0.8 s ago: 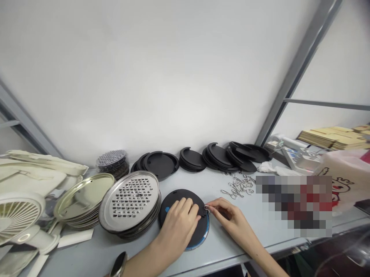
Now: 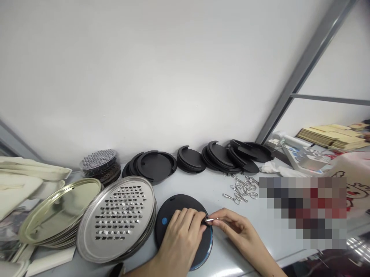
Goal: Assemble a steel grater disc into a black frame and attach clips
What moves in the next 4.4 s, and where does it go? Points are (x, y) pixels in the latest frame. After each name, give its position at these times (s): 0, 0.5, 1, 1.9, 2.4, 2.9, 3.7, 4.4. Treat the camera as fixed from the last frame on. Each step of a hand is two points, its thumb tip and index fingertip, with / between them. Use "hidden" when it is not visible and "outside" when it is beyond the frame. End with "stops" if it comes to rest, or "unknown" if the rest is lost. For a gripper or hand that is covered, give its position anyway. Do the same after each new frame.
small metal clip: (211, 221) (211, 227) (212, 231) (210, 221) (209, 223) (210, 221) stops
left hand: (200, 222)/(205, 221) (202, 225)/(204, 234) (203, 229)/(207, 235) (201, 228)/(201, 223) (201, 227)/(208, 218) (198, 226)/(209, 217) (199, 224)/(209, 218) (198, 234)/(217, 207)
right hand: (213, 220)/(208, 221) (211, 234)/(205, 221) (210, 238)/(208, 229) (215, 222)/(220, 231) (212, 225)/(217, 238) (212, 226)/(217, 243) stops

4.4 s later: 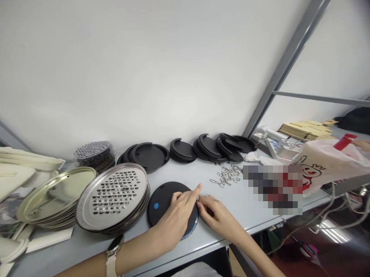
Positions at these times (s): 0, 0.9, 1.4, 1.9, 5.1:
left hand: (186, 211)/(203, 187) (185, 209)/(200, 191) (186, 209)/(201, 192) (184, 210)/(200, 194) (197, 242)/(205, 225)

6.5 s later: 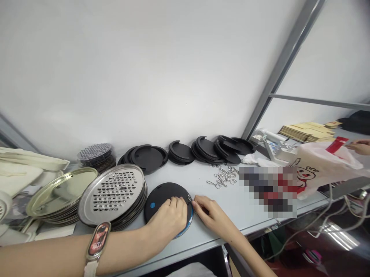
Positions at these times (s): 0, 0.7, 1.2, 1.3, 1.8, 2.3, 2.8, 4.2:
left hand: (178, 208)/(183, 200) (181, 206)/(184, 205) (189, 205)/(199, 192) (190, 203)/(199, 193) (189, 202)/(197, 196) (189, 203)/(197, 196) (188, 203)/(197, 197) (191, 203)/(195, 200)
right hand: (194, 202)/(201, 214) (195, 199)/(202, 210) (195, 201)/(201, 211) (195, 201)/(202, 211) (194, 201)/(200, 212) (194, 201)/(197, 209) (195, 201)/(193, 207) (194, 201)/(200, 212)

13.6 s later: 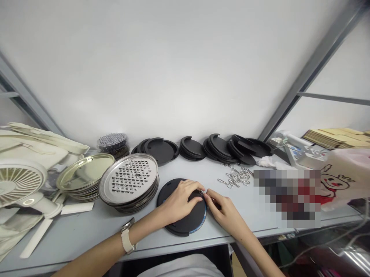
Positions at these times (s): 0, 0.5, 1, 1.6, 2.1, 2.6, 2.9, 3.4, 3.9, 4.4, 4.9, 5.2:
right hand: (205, 196)/(206, 205) (205, 197)/(210, 207) (205, 197)/(212, 207) (208, 195)/(214, 206) (205, 195)/(212, 204) (204, 195)/(208, 205) (205, 197)/(208, 206) (205, 198)/(208, 206) (205, 196)/(209, 206) stops

